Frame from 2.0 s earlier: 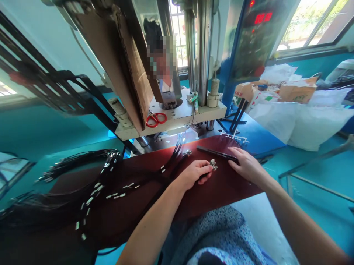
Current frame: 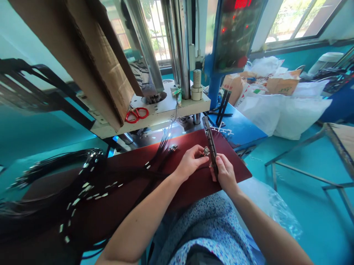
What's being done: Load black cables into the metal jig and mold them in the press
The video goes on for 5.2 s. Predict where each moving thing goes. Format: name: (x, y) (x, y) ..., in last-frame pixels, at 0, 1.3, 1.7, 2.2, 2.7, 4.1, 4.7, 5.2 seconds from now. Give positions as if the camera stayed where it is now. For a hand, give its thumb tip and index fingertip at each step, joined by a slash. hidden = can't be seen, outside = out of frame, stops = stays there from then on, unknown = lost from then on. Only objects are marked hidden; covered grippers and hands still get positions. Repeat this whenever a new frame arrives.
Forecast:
left hand: (211, 158)/(207, 156) (212, 159)/(208, 164) (210, 153)/(208, 155) (211, 155)/(208, 159) (208, 155)/(206, 160) (205, 152)/(202, 152) (202, 146)/(201, 151) (199, 145)/(199, 148)
right hand: (217, 156)/(212, 158) (215, 157)/(211, 150) (216, 156)/(213, 149) (218, 157)/(214, 149) (215, 157)/(212, 149) (210, 158)/(207, 150) (214, 157)/(211, 150) (209, 159)/(207, 151)

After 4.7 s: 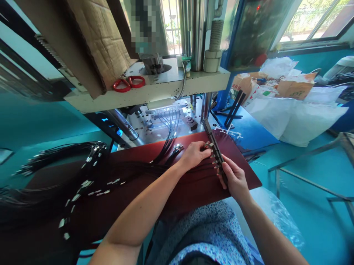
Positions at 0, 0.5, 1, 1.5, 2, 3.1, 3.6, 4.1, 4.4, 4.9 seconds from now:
long dark metal jig bar: (215, 152) (211, 152) (215, 151) (212, 153) (212, 154) (210, 160) stops
long dark metal jig bar: hidden hidden hidden hidden hidden hidden hidden hidden (179, 115) (210, 116)
bundle of black cables with metal plugs: (207, 159) (203, 159) (206, 160) (201, 159) (200, 160) (192, 160) stops
bundle of black cables with metal plugs: (171, 138) (171, 138) (171, 138) (171, 138) (171, 138) (170, 130) (169, 129) (163, 131) (179, 132) (201, 167)
left hand: (211, 149)/(208, 154) (207, 147)/(206, 150) (206, 143)/(202, 149) (206, 142)/(202, 145) (203, 141)/(200, 144) (177, 134)/(174, 131) (176, 132)/(173, 130) (168, 123)/(172, 126) (179, 125)/(187, 125) (216, 176)/(215, 188)
right hand: (223, 163)/(219, 153) (218, 164)/(214, 154) (223, 163)/(219, 154) (219, 163)/(214, 155) (219, 164)/(215, 155) (195, 135)/(197, 137) unknown

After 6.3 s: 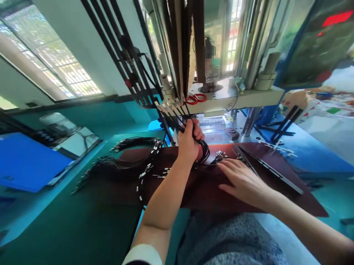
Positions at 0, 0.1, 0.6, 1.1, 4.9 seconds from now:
bundle of black cables with metal plugs: (237, 160) (237, 160) (237, 160) (238, 169) (210, 138)
bundle of black cables with metal plugs: (187, 124) (181, 122) (151, 131) (132, 137) (136, 135)
right hand: (224, 183)/(221, 167) (205, 182)/(206, 167) (203, 170)/(200, 168) (252, 182)/(247, 169) unknown

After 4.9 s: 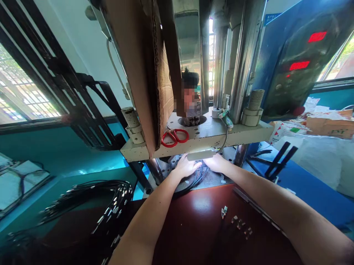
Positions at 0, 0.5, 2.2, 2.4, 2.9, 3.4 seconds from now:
left hand: (201, 163)/(201, 155) (202, 162)/(202, 154) (178, 165)/(183, 154) (178, 166)/(184, 157) stops

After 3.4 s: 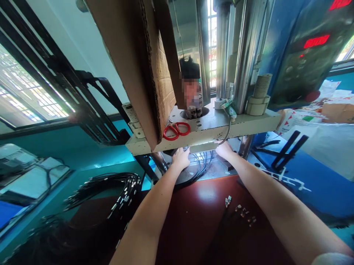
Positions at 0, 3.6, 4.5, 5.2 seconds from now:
long dark metal jig bar: (263, 199) (263, 199) hidden (271, 208)
bundle of black cables with metal plugs: (236, 216) (236, 216) outside (250, 256)
left hand: (185, 159)/(189, 148) outside outside outside/(261, 264)

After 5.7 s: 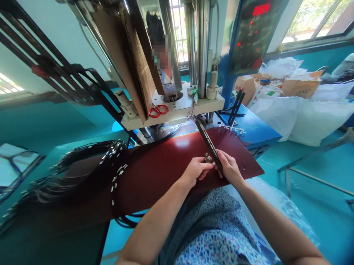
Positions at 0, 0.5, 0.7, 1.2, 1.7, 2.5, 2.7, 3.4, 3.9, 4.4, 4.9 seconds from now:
bundle of black cables with metal plugs: (206, 161) (208, 159) (203, 156) (206, 158) (205, 157) (202, 155) (200, 155) (200, 157) (198, 157) (200, 157) (196, 156)
left hand: (215, 165)/(210, 167) (217, 163)/(214, 166) (212, 156)/(211, 161) (216, 161)/(211, 162) (214, 160)/(210, 162) (212, 156)/(209, 158) (210, 158)/(207, 159) (208, 154)/(205, 156) (202, 151)/(198, 154) (209, 155)/(205, 154) (198, 146)/(198, 150)

